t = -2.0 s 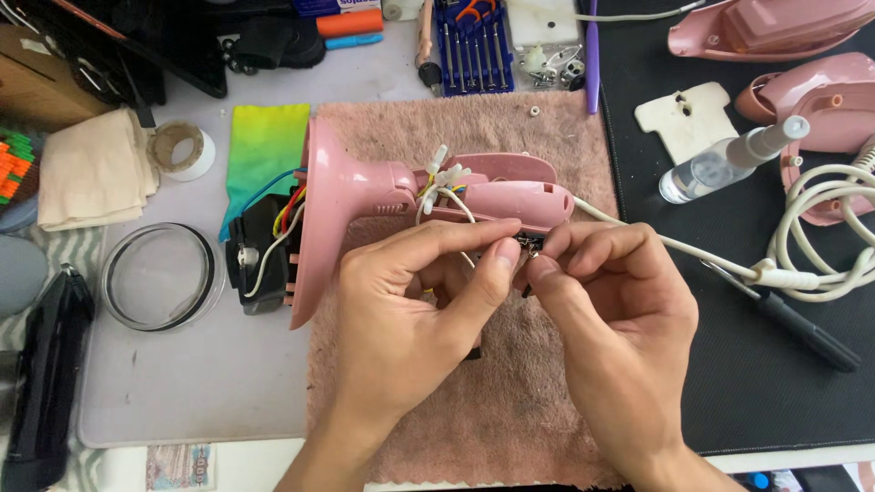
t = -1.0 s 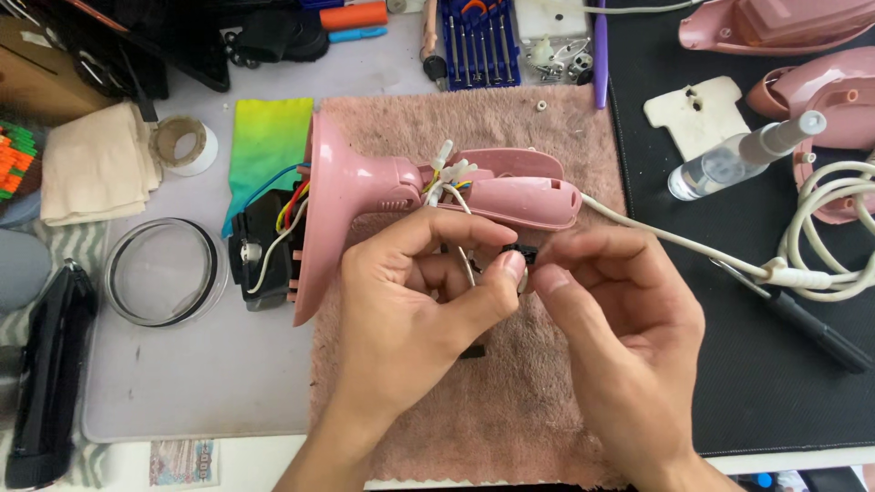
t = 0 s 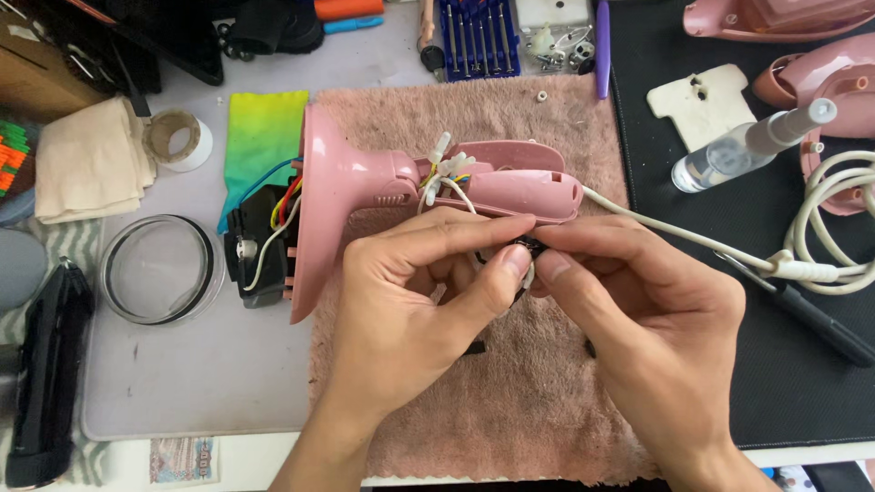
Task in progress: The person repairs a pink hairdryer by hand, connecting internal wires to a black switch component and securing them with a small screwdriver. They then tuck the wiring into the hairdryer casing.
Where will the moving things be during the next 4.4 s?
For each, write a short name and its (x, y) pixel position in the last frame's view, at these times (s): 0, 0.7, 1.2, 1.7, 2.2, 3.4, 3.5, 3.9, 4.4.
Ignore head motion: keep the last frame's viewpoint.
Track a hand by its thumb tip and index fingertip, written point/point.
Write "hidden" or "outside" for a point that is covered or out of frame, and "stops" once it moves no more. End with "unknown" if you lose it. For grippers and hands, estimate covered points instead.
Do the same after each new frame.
small black switch: (528, 246) (512, 254) (526, 244) (526, 246) (526, 245) (534, 233) (530, 236) (534, 239) (512, 218)
white wire with black sleeve and metal terminal: (528, 279) (513, 278) (525, 273) (494, 255) (493, 256) (529, 283) stops
left hand: (522, 257)/(535, 225) (507, 264)/(519, 240) (519, 251)/(533, 223) (520, 269)/(538, 219) (513, 260)/(530, 216) (520, 243)/(534, 221) (517, 242)/(527, 225) (518, 248)/(530, 228) (500, 229)/(505, 206)
right hand: (547, 264)/(543, 235) (526, 276)/(525, 252) (547, 261)/(546, 232) (549, 266)/(554, 231) (547, 263)/(552, 233) (543, 270)/(587, 232) (533, 272)/(593, 244) (543, 275)/(609, 248) (549, 269)/(583, 243)

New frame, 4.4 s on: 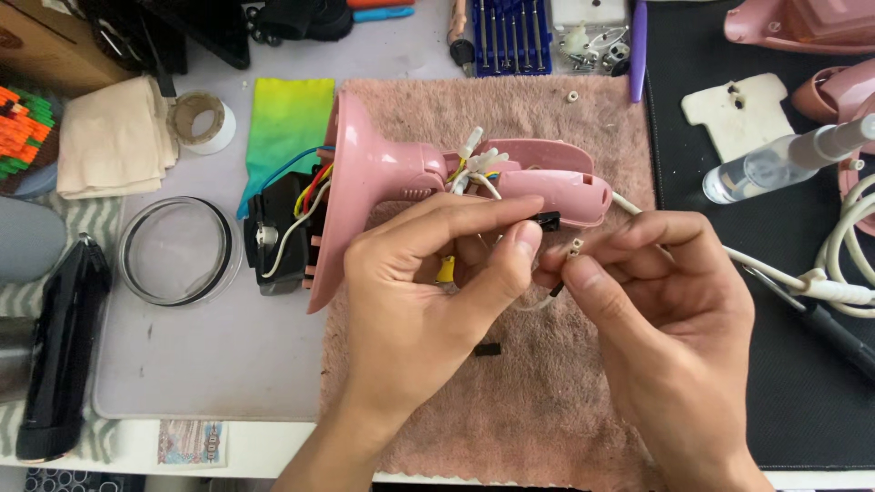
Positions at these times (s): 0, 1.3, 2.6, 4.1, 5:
small black switch: (545, 220) (547, 217) (564, 242) (546, 249) (569, 245)
left hand: (532, 231)/(539, 206) (533, 227)/(542, 201) (557, 260)/(567, 225) (552, 263)/(549, 252) (553, 257)/(566, 240)
right hand: (577, 274)/(614, 249) (600, 270)/(617, 234) (575, 273)/(612, 264) (562, 279)/(614, 274) (572, 269)/(618, 259)

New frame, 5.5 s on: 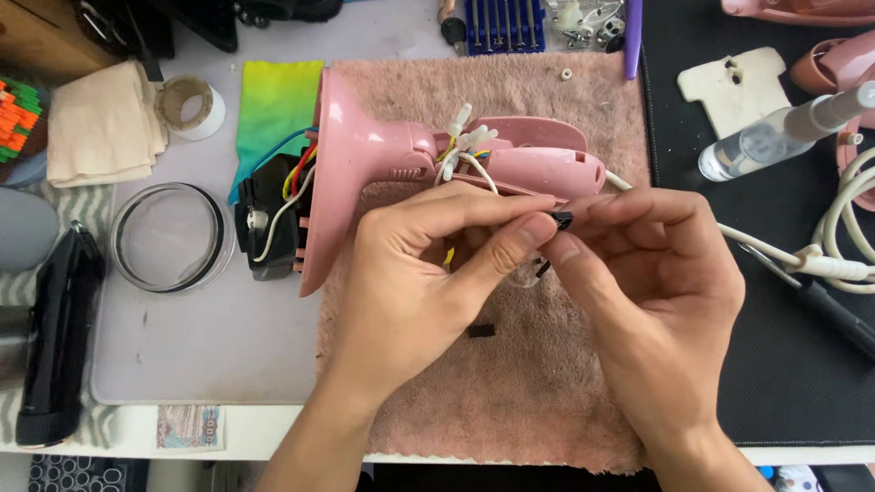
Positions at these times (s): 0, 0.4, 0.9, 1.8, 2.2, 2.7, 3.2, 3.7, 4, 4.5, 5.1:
small black switch: (561, 219) (553, 224) (549, 208) (550, 207) (550, 203) (554, 205) (534, 187) (537, 184) (539, 184) (535, 188) (526, 196)
white wire with black sleeve and metal terminal: (543, 269) (533, 271) (541, 261) (547, 265) (553, 263) (548, 258) (560, 252) (540, 229) (537, 221) (537, 227) (536, 237)
left hand: (547, 227)/(553, 209) (538, 225)/(545, 223) (526, 208)/(538, 202) (535, 217)/(541, 199) (537, 220)/(541, 193) (542, 224)/(542, 200) (523, 203)/(519, 198) (518, 205)/(524, 195) (519, 206)/(526, 194) (517, 209)/(536, 173) (528, 212)/(527, 195)
right hand: (558, 243)/(606, 223) (546, 248)/(597, 224) (568, 238)/(604, 208) (575, 244)/(597, 221) (572, 244)/(575, 204) (578, 237)/(602, 218) (587, 233)/(629, 210) (563, 220)/(618, 201) (560, 212)/(610, 204) (556, 216)/(599, 208) (550, 223)/(586, 229)

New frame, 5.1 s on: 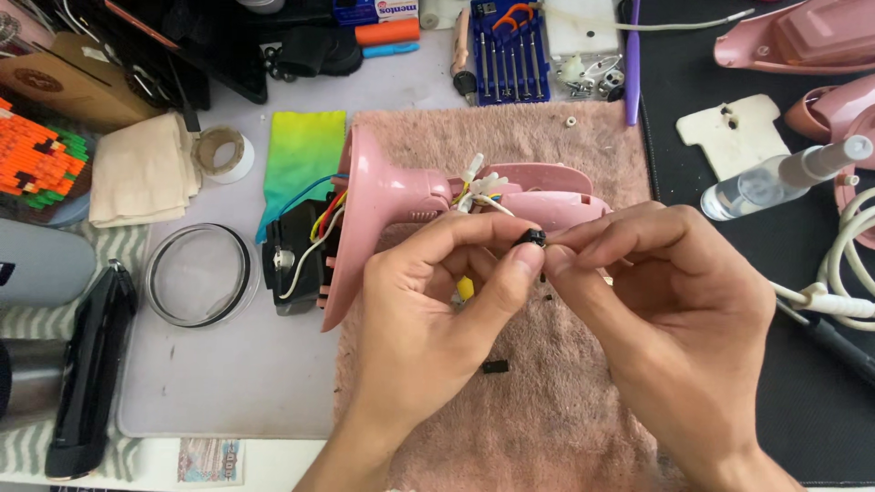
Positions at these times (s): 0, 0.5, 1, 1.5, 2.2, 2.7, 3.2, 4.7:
small black switch: (532, 239) (527, 240) (537, 231) (535, 240) (545, 279) (558, 267) (531, 287) (524, 293)
white wire with black sleeve and metal terminal: (543, 276) (537, 266) (533, 271) (520, 276) (502, 283) (515, 270) (493, 303) (490, 307)
left hand: (534, 254)/(534, 238) (526, 245)/(535, 236) (532, 248)/(523, 240) (531, 252)/(531, 241) (554, 294)/(541, 227) (521, 327)/(522, 320) (536, 311)/(520, 281) (512, 311)/(509, 299)
right hand: (555, 263)/(589, 269) (549, 268)/(586, 253) (608, 264)/(603, 250) (552, 307)/(544, 302) (568, 289)/(569, 283) (581, 270)/(574, 258) (566, 294)/(554, 276) (547, 304)/(542, 293)

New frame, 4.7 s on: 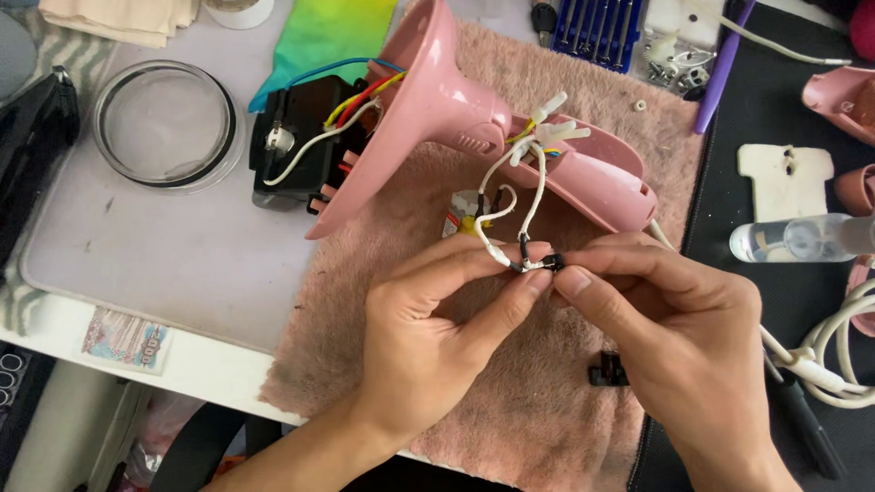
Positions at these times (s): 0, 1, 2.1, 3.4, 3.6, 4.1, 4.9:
small black switch: (551, 262) (557, 263) (561, 272) (557, 275) (563, 274) (556, 282) (568, 279)
white wire with black sleeve and metal terminal: (515, 265) (526, 265) (537, 268) (541, 261) (546, 257) (529, 261) (532, 255)
left hand: (539, 277)/(542, 263) (549, 284)/(543, 271) (556, 300)/(550, 276) (560, 297)/(564, 262) (564, 298)/(574, 259) (560, 293)/(565, 278) (562, 291)/(576, 265)
right hand: (565, 283)/(563, 269) (569, 277)/(574, 270) (572, 280)/(567, 253) (568, 285)/(565, 281) (577, 281)/(574, 294) (571, 300)/(567, 297) (598, 289)/(583, 274)

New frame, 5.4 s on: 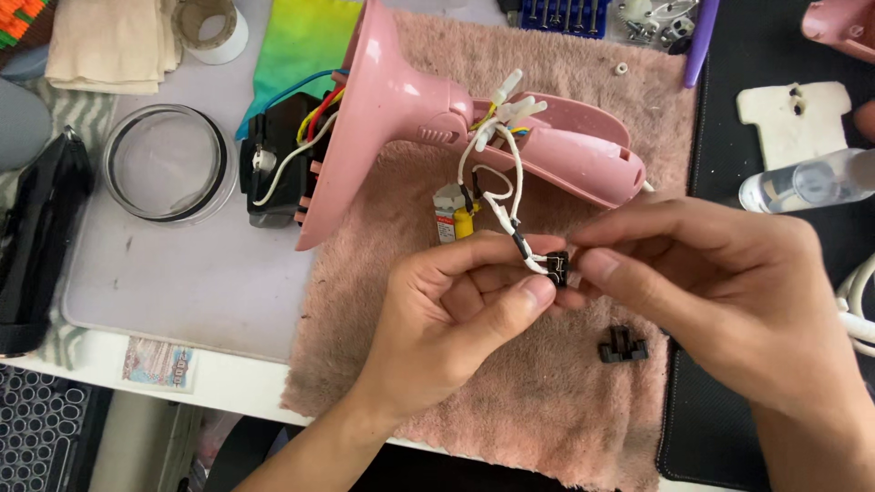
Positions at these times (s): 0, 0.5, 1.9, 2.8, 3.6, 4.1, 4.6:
left hand: (543, 296)/(561, 252) (547, 281)/(573, 254) (544, 281)/(564, 261) (545, 281)/(565, 257) (545, 279)/(561, 266) (545, 280)/(556, 271) (546, 280)/(559, 274)

